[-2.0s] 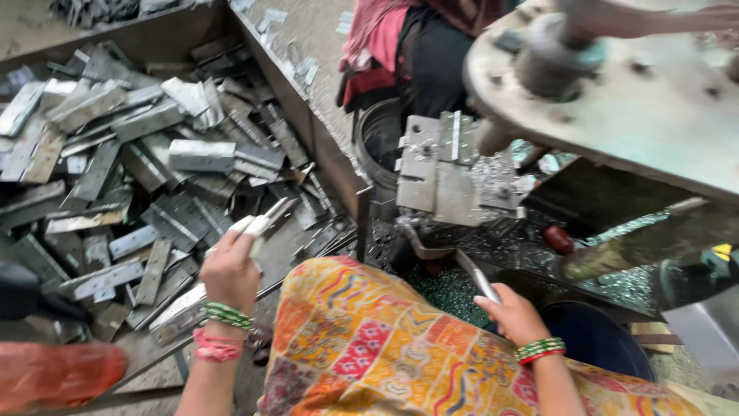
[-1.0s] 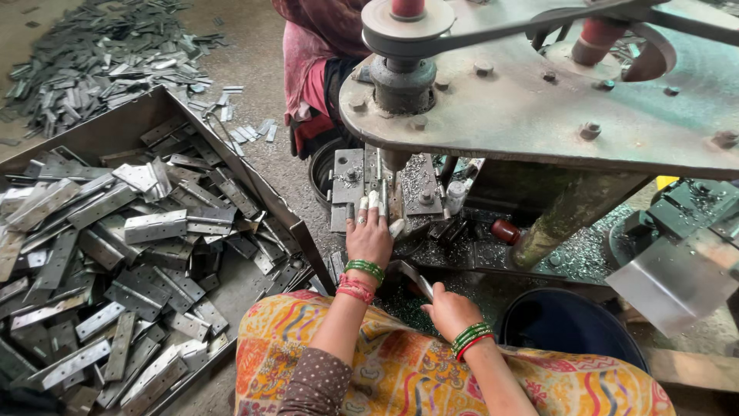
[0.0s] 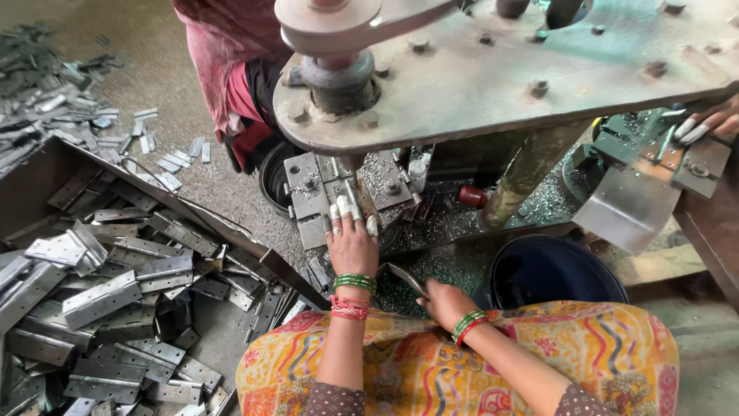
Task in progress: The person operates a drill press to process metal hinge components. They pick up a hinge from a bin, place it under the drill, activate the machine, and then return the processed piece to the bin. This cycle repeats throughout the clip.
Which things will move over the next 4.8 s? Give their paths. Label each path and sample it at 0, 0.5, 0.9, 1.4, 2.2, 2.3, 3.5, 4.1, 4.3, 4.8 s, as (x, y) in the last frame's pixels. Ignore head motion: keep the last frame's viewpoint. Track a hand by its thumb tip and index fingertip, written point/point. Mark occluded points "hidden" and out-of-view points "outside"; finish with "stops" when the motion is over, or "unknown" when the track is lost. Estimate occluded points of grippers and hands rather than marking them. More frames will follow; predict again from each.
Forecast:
bent metal drill press lever: (400, 274) (399, 276) (394, 263) (394, 263) (392, 263) (397, 274) (399, 263) (385, 261) stops
steel hinge: (350, 201) (346, 202) (349, 202) (350, 199) (339, 182) (339, 182) (360, 215) (324, 208) (325, 205) (343, 204)
left hand: (372, 234)/(353, 218) (372, 236)/(355, 221) (370, 237)/(354, 221) (363, 230)/(354, 220) (356, 215)/(348, 208) (356, 215)/(348, 207) (367, 255)/(362, 235) (340, 219)/(337, 206) (313, 222)/(305, 196) (362, 238)/(345, 224)
right hand: (419, 301)/(432, 295) (422, 302)/(429, 294) (417, 288)/(428, 277) (415, 290)/(427, 279) (414, 291)/(424, 281) (420, 300)/(426, 293) (425, 259)/(429, 250) (404, 284)/(419, 277) (403, 285)/(418, 278) (410, 289)/(423, 281)

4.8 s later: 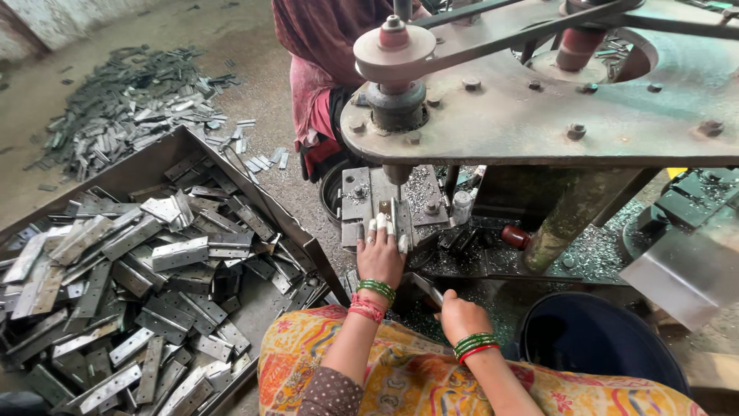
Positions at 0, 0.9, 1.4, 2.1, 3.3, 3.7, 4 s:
steel hinge: (391, 215) (386, 200) (386, 188) (382, 180) hidden hidden hidden
left hand: (402, 250)/(389, 234) (394, 230)/(386, 220) (393, 221)/(390, 214) (383, 214)/(382, 207) (224, 344)/(212, 342) (232, 308)/(191, 306) (212, 309)/(197, 302)
right hand: (437, 310)/(452, 307) (437, 321)/(452, 318) (435, 317)/(448, 312) (436, 321)/(449, 316) (450, 292)/(457, 283) (458, 293)/(465, 284) (442, 293)/(450, 279)

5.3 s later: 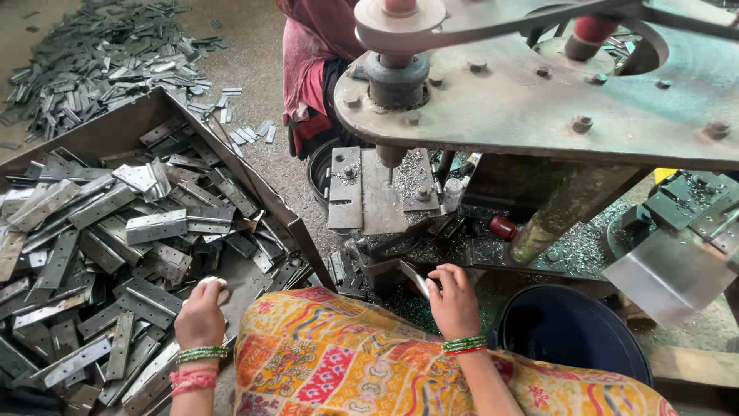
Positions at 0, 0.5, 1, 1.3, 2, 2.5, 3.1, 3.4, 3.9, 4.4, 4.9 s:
steel hinge: (212, 291) (388, 221) (381, 203) (371, 194) (374, 187) (371, 178) (372, 174) (371, 172) (378, 179) (389, 228) (364, 203)
left hand: (214, 295)/(221, 284) (385, 247)/(391, 233) (382, 236)/(377, 223) (369, 223)/(364, 210) (378, 217)/(374, 210) (379, 212)/(377, 202) (372, 200)/(373, 197) (370, 201)/(370, 199) (379, 212)/(378, 204) (380, 228)/(375, 224) (356, 211)/(344, 194)
right hand: (429, 281)/(434, 276) (430, 283)/(435, 278) (420, 296)/(431, 285) (417, 306)/(432, 301) (421, 305)/(435, 298) (420, 311)/(433, 306) (420, 307)/(433, 303) (415, 306)/(430, 299) (424, 285)/(440, 279) (435, 268)/(455, 255) (431, 271)/(448, 261)

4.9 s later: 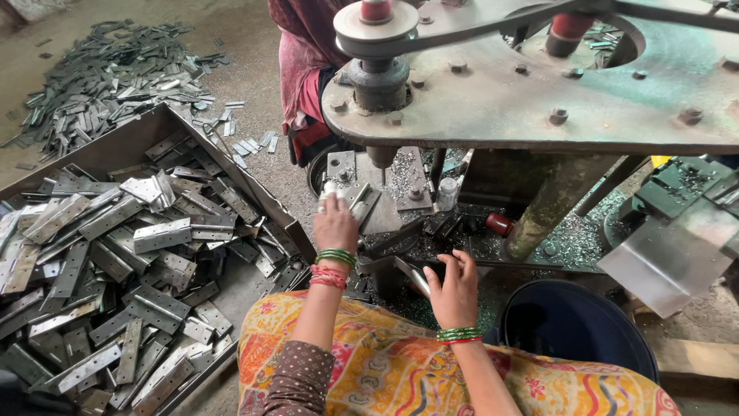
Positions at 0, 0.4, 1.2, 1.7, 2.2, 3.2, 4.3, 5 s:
bent metal drill press lever: (406, 268) (406, 268) (407, 272) (409, 277) (409, 278) (411, 274) (425, 270) (425, 270)
steel hinge: (359, 206) (376, 211) (381, 209) (379, 202) (374, 191) (373, 172) (379, 168) (379, 168)
left hand: (352, 215)/(340, 199) (381, 245)/(368, 230) (390, 239)/(380, 228) (381, 232)/(377, 226) (379, 225)/(374, 218) (374, 204)/(374, 201) (207, 306)/(166, 308) (204, 299)/(164, 307)
right hand: (427, 269)/(443, 259) (424, 275)/(438, 268) (416, 298)/(434, 292) (422, 308)/(435, 301) (422, 312)/(435, 306) (420, 303)/(437, 301) (443, 279)/(449, 278) (444, 279)/(451, 280)

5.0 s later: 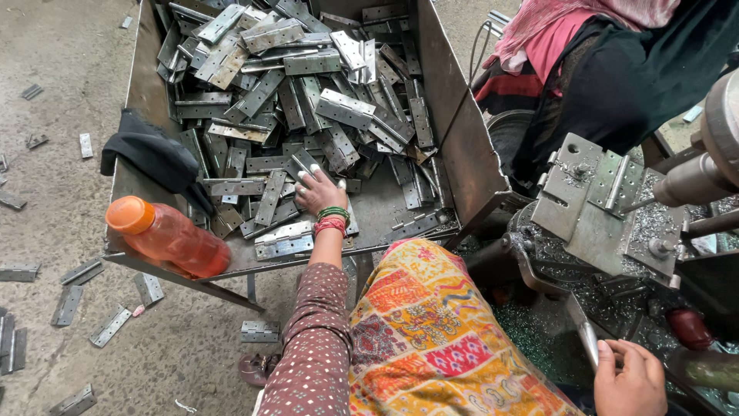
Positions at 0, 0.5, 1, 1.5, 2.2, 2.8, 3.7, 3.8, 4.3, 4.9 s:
bent metal drill press lever: (578, 318) (578, 318) (580, 317) (578, 317) (567, 317) (566, 310) (551, 321) (558, 318) (555, 321) (622, 340)
steel hinge: (307, 168) (322, 171) (338, 195) (575, 257) (615, 234) (615, 226) (620, 213) (627, 213) (627, 194) (631, 286)
left hand: (342, 183)/(310, 168) (343, 190)/(314, 170) (334, 207)/(314, 189) (551, 241)/(557, 219) (586, 262)/(584, 245) (592, 246)/(592, 232) (590, 247)/(586, 243) (593, 246)/(594, 237) (593, 221)/(589, 219) (600, 292)/(612, 282)
right hand: (602, 345)/(608, 351) (599, 342)/(603, 349) (597, 349)/(606, 349) (588, 350)/(602, 346) (564, 349)/(584, 349) (561, 342)/(578, 350) (540, 360)/(557, 361) (546, 355)/(565, 361) (543, 355)/(560, 358) (644, 351)/(676, 352)

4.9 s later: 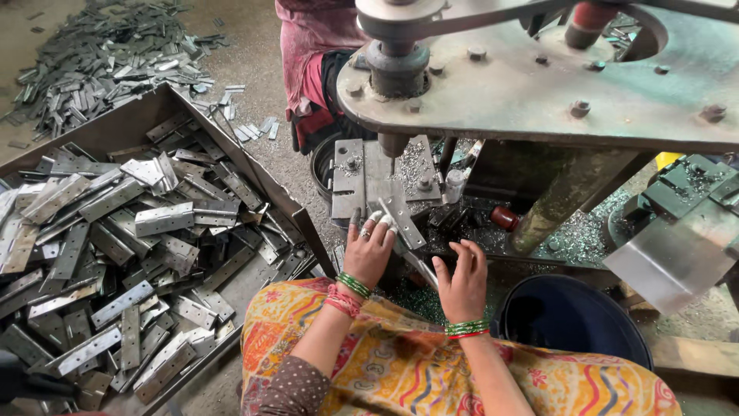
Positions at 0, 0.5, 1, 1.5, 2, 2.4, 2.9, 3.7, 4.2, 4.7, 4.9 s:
steel hinge: (396, 223) (372, 198) (383, 199) (381, 196) (382, 194) (382, 186) (379, 182) (379, 165) (379, 168) (378, 157) (377, 156)
left hand: (389, 239)/(390, 227) (381, 208)/(376, 200) (393, 225)/(381, 213) (386, 227)/(377, 213) (383, 224)/(377, 210) (384, 205)/(380, 200) (381, 208)/(378, 203) (384, 208)/(383, 202) (380, 197)/(379, 188) (377, 192)/(377, 190) (379, 189)/(379, 186)
right hand: (436, 259)/(454, 245) (434, 259)/(453, 245) (429, 265)/(447, 251) (420, 291)/(435, 283) (428, 303)/(439, 293) (429, 298)/(442, 293) (424, 292)/(438, 288) (427, 297)/(439, 294) (426, 306)/(439, 304) (425, 294)/(439, 291) (426, 296)/(439, 291)

